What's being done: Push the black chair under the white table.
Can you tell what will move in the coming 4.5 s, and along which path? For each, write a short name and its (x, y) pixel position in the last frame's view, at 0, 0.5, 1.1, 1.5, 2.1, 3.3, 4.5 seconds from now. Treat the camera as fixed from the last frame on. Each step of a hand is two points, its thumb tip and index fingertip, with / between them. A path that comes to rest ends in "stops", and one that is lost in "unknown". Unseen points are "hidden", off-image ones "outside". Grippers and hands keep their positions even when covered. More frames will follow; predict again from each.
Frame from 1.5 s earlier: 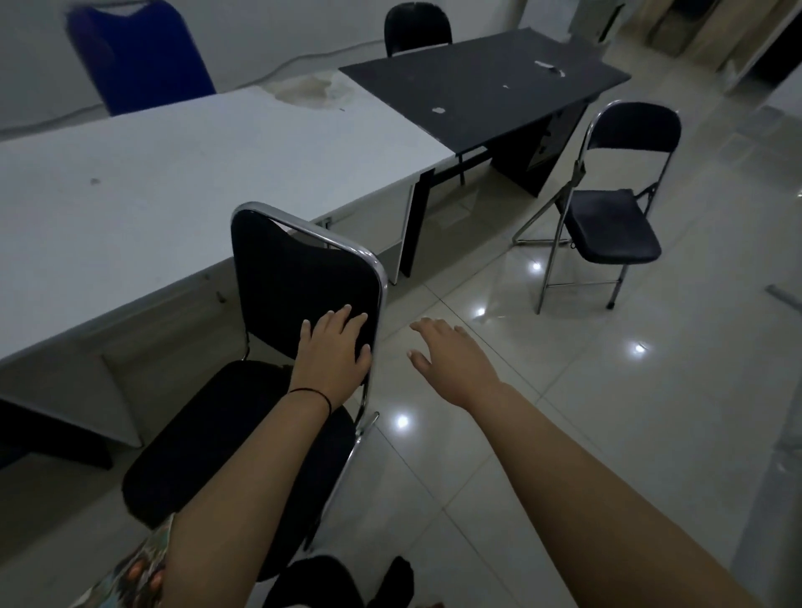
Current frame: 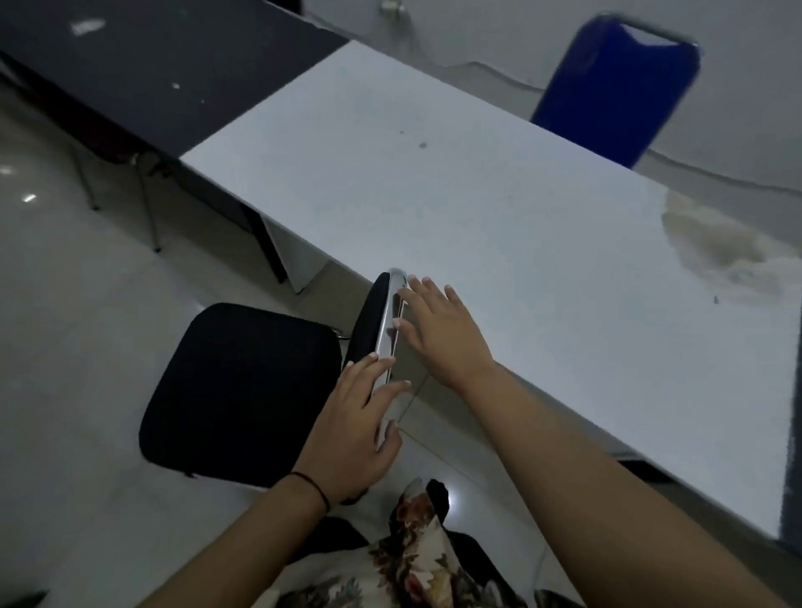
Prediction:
black padded chair with chrome frame: (294, 395) (292, 396) (286, 403) (278, 437) (346, 464) (316, 441) (274, 400)
left hand: (393, 419)/(405, 382) (384, 413)/(389, 371) (357, 480)/(360, 432) outside/(309, 575) outside outside/(234, 593) (81, 500)/(122, 477)
right hand: (399, 317)/(401, 284) (371, 307)/(359, 287) (369, 362)/(370, 354) (363, 477)/(373, 459) outside (347, 601)/(356, 540) (208, 507)/(238, 470)

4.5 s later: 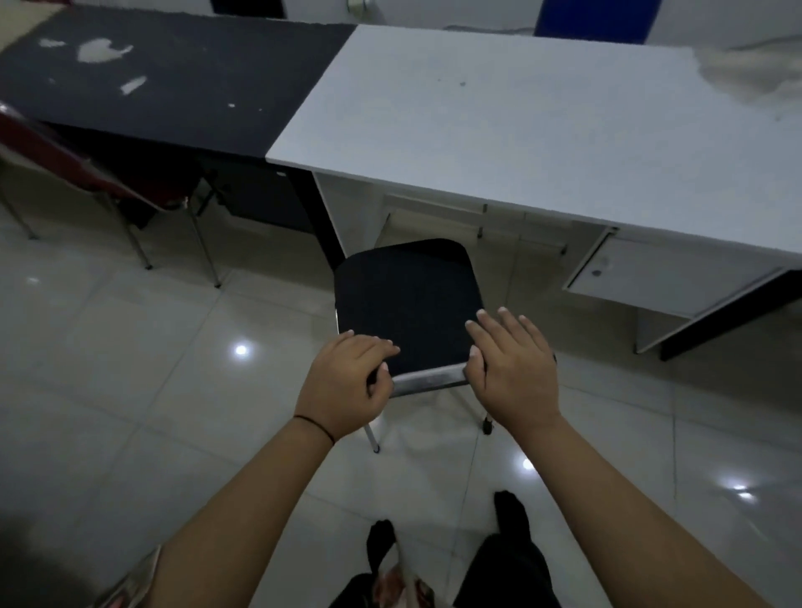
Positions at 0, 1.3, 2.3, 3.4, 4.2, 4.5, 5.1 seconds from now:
black padded chair with chrome frame: (414, 336) (385, 224) (394, 227) (451, 203) (452, 205) (448, 207) (465, 213)
left hand: (382, 361)/(393, 349) (338, 204)/(346, 196) (349, 191)/(361, 186) (419, 150)/(423, 139) (419, 154)/(414, 161) (421, 154)/(417, 163) (469, 151)/(488, 142)
right hand: (478, 343)/(476, 324) (406, 202)/(420, 197) (417, 213)/(432, 214) (492, 160)/(509, 143) (493, 164)/(506, 171) (487, 163)/(499, 174) (524, 170)/(541, 162)

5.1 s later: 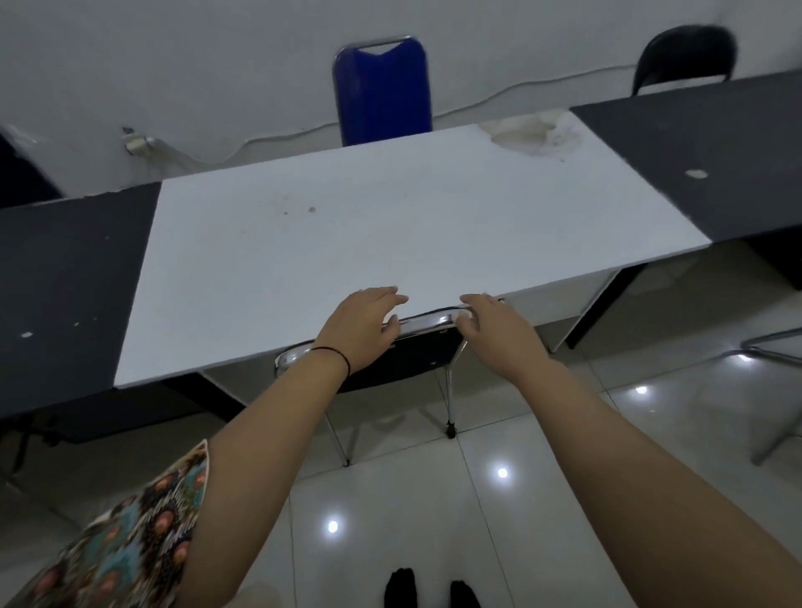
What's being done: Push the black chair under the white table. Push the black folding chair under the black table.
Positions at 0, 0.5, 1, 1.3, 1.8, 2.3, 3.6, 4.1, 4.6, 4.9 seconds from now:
left hand: (393, 312)/(403, 292) (656, 295)/(667, 277) outside outside outside outside outside outside outside outside
right hand: (457, 311)/(461, 291) (737, 326)/(739, 293) outside outside outside outside outside outside outside outside

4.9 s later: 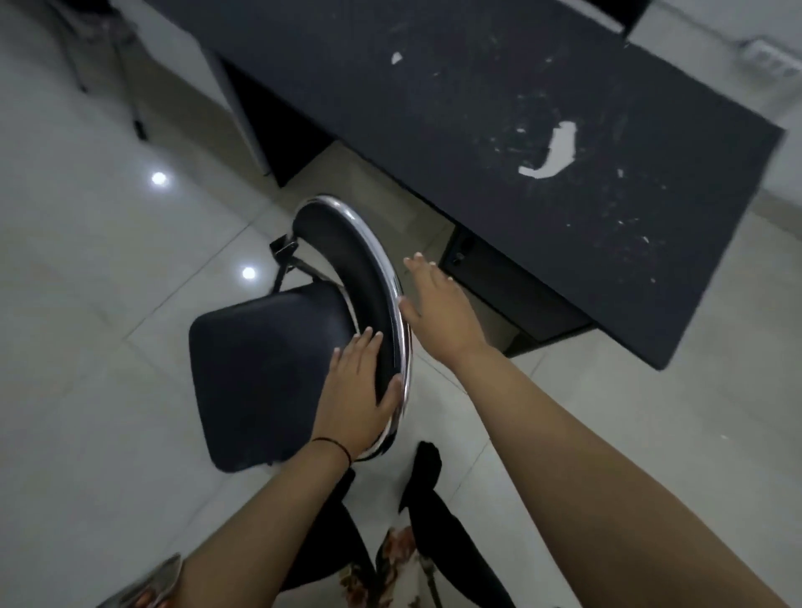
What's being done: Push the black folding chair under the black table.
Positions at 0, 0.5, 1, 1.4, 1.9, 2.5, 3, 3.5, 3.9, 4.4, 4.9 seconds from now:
black folding chair: (307, 351) (315, 353) (309, 358) (313, 382) (340, 425) (349, 426) (334, 418) (304, 420) (289, 411) (266, 373) (250, 357)
left hand: (398, 372)/(378, 328) (412, 382)/(384, 333) (398, 418)/(376, 370) (345, 527)/(343, 466) outside/(283, 581) outside/(298, 555) outside/(281, 532) outside/(182, 534) (168, 605)/(162, 509) (101, 482)/(86, 425) (58, 441)/(84, 391)
right hand: (402, 296)/(409, 256) (371, 272)/(353, 236) (374, 294)/(347, 259) (382, 386)/(361, 342) (392, 536)/(381, 484) (413, 585)/(416, 496) (373, 595)/(378, 489) (277, 604)/(322, 498) (233, 593)/(297, 483) (136, 518)/(222, 443) (89, 470)/(186, 402)

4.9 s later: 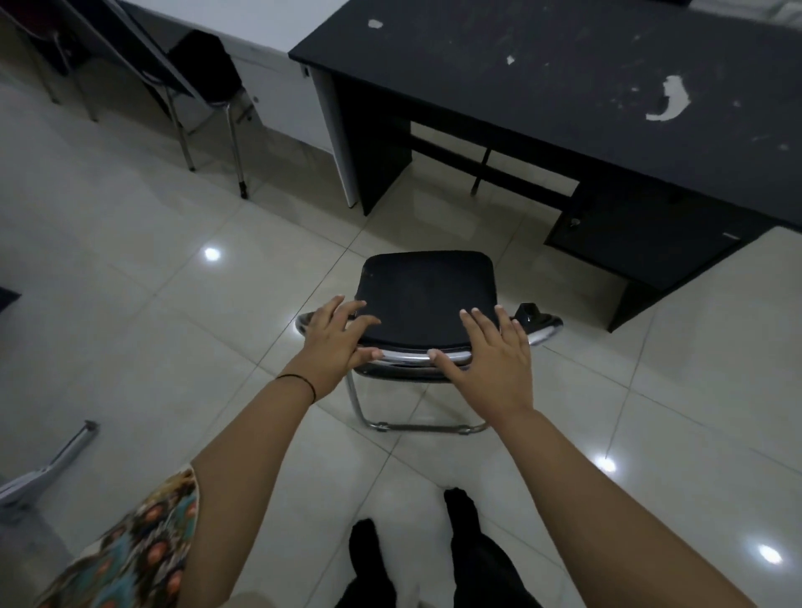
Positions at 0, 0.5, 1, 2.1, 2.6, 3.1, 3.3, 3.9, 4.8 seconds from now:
black folding chair: (424, 326) (397, 342) (391, 295) (412, 137) (400, 139) (400, 140) (402, 127) (413, 106) (417, 103)
left hand: (381, 346)/(376, 317) (363, 382)/(377, 334) (358, 319)/(372, 277) (369, 138)/(377, 130) (367, 142)/(380, 136) (375, 145)/(383, 132) (378, 125)/(384, 120) (392, 89)/(397, 90) (399, 82)/(402, 75)
right hand: (433, 348)/(465, 308) (425, 366)/(462, 331) (412, 324)/(460, 278) (412, 138)/(438, 146) (414, 144)/(439, 150) (419, 155)/(435, 163) (418, 133)/(442, 141) (431, 101)/(455, 109) (439, 93)/(464, 99)

